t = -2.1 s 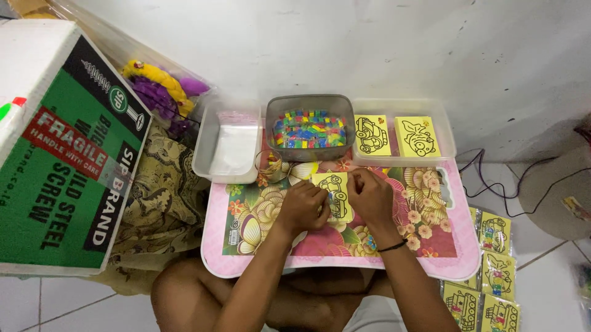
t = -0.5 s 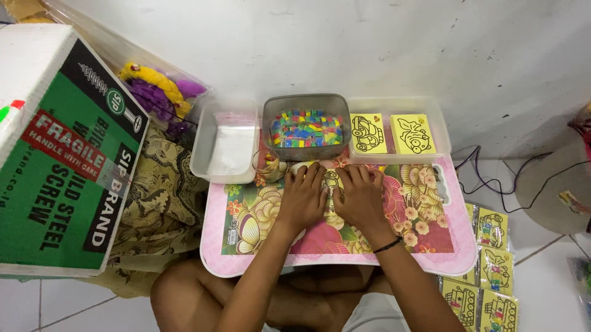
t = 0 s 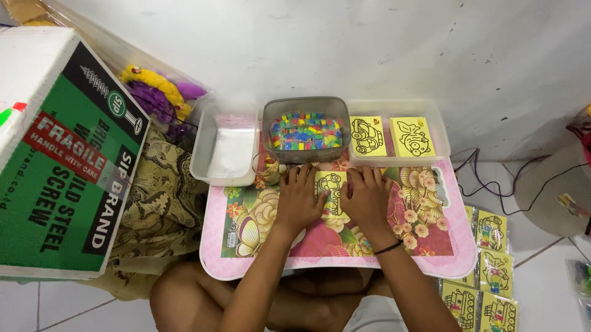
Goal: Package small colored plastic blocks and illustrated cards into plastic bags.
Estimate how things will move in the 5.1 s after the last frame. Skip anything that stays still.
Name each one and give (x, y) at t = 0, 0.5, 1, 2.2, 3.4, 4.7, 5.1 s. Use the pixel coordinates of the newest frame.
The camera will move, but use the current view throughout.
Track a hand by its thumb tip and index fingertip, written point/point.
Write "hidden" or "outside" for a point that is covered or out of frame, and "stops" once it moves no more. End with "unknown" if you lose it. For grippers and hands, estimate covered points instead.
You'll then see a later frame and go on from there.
bagged yellow car card with colored blocks: (331, 195) (330, 196) (332, 189) (478, 185) (455, 203) (457, 220) (455, 216)
left hand: (328, 192)/(314, 168) (331, 195)/(317, 169) (316, 180)/(313, 161) (314, 179)/(311, 172) (309, 188)/(307, 180) stops
right hand: (345, 184)/(349, 171) (348, 181)/(352, 177) (351, 172)/(354, 173) (558, 175)/(553, 177) (521, 193)/(519, 195) (455, 218)/(468, 203) (445, 224)/(455, 202)

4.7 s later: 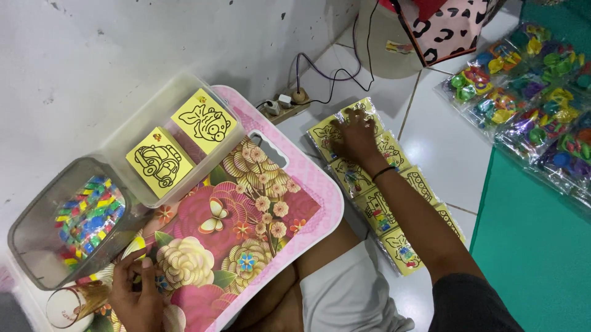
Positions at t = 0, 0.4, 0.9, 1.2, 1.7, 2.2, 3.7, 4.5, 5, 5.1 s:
bagged yellow car card with colored blocks: (363, 115) (354, 133) stops
clear plastic bag: hidden hidden hidden hidden hidden hidden (70, 266) (34, 291) (168, 247) (175, 245)
left hand: (149, 260)/(143, 251) (150, 258)/(146, 252) (144, 258)/(141, 251) (141, 268)/(140, 261) (121, 284)/(137, 282) (100, 302)/(130, 285) (88, 268)/(80, 272) (42, 324)/(39, 314) (158, 292)/(160, 281) (157, 292)/(156, 280)
right hand: (332, 144)/(333, 122) (328, 156)/(323, 130) (323, 143)/(324, 124) (318, 129)/(317, 102) (202, 202)/(205, 200) (145, 250)/(144, 246) (181, 214)/(178, 211) (177, 218)/(175, 220) (174, 220)/(181, 225) (187, 217)/(190, 220)

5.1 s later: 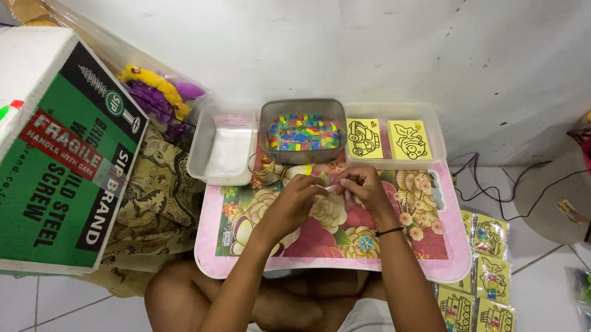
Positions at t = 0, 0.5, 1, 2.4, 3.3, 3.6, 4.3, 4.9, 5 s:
clear plastic bag: (332, 189) (328, 193) (328, 192) (324, 186) (328, 184) (328, 183) (323, 177) (326, 181) (326, 181)
yellow fish card: (408, 140) (408, 140) (408, 140) (408, 140) (408, 140) (408, 140) (401, 137) (405, 127) (405, 128)
left hand: (312, 206)/(325, 198) (310, 195)/(315, 186) (308, 188)/(307, 190) (296, 177)/(308, 185) (303, 183)/(306, 188) stops
right hand: (341, 180)/(337, 183) (348, 174)/(343, 176) (354, 172)/(351, 174) (355, 163)/(336, 162) (373, 161)/(357, 169) (370, 161)/(359, 172) (404, 123)/(406, 122) (389, 135)/(395, 135) (392, 137)/(395, 136)

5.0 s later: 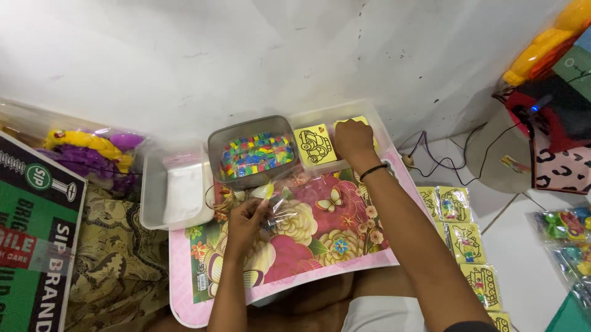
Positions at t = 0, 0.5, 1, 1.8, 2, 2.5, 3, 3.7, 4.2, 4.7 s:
yellow fish card: (351, 129) (346, 134) (328, 161) (340, 190) (336, 191) (333, 186) (319, 199) (298, 203) (292, 202) (280, 211)
left hand: (265, 202)/(271, 207) (265, 202)/(270, 207) (262, 206)/(268, 210) (261, 206)/(267, 208) (264, 207)/(269, 208) (264, 206)/(269, 206) (269, 210)/(272, 209) (274, 218)/(275, 210) stops
right hand: (341, 140)/(344, 139) (346, 133)/(343, 124) (348, 164)/(342, 160) (351, 179)/(352, 168) (347, 180)/(348, 167) (344, 175)/(346, 167) (328, 186)/(329, 173) (322, 194)/(323, 176) (321, 196)/(319, 189) (316, 208)/(309, 199)

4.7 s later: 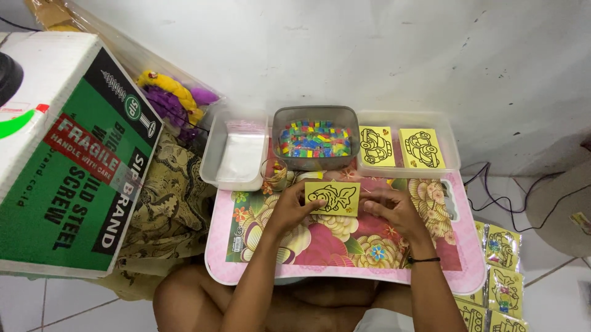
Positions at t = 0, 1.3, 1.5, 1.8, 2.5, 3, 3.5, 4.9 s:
left hand: (325, 202)/(324, 187) (323, 199)/(325, 194) (324, 200)/(325, 192) (324, 197)/(326, 190) (322, 196)/(324, 184) (317, 190)/(324, 189) stops
right hand: (367, 205)/(362, 195) (362, 199)/(360, 190) (362, 198)/(361, 188) (363, 198)/(361, 184) (368, 195)/(362, 183) (369, 198)/(364, 181) (370, 196)/(363, 178) (379, 189)/(365, 191)

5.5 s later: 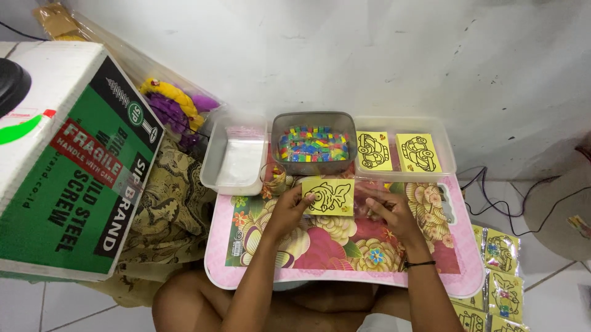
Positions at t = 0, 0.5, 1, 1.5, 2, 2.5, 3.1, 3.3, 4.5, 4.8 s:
strip of small colored blocks: hidden hidden hidden hidden hidden (319, 145) (332, 141) (355, 141) (335, 209) (333, 196)
left hand: (314, 195)/(319, 188) (317, 198)/(320, 190) (314, 195)/(318, 186) (317, 196)/(320, 189) (320, 198)/(324, 189) (318, 195)/(322, 187) (314, 192)/(318, 184) (313, 192)/(317, 183) (315, 199)/(318, 187) (319, 207)/(320, 197)
right hand: (368, 202)/(361, 188) (369, 201)/(360, 188) (388, 190)/(372, 188) (399, 156)/(389, 163) (318, 160)/(304, 142) (324, 147)/(322, 142) (338, 142)/(337, 137) (367, 142)/(368, 137) (351, 200)/(355, 174) (350, 193)/(351, 195)

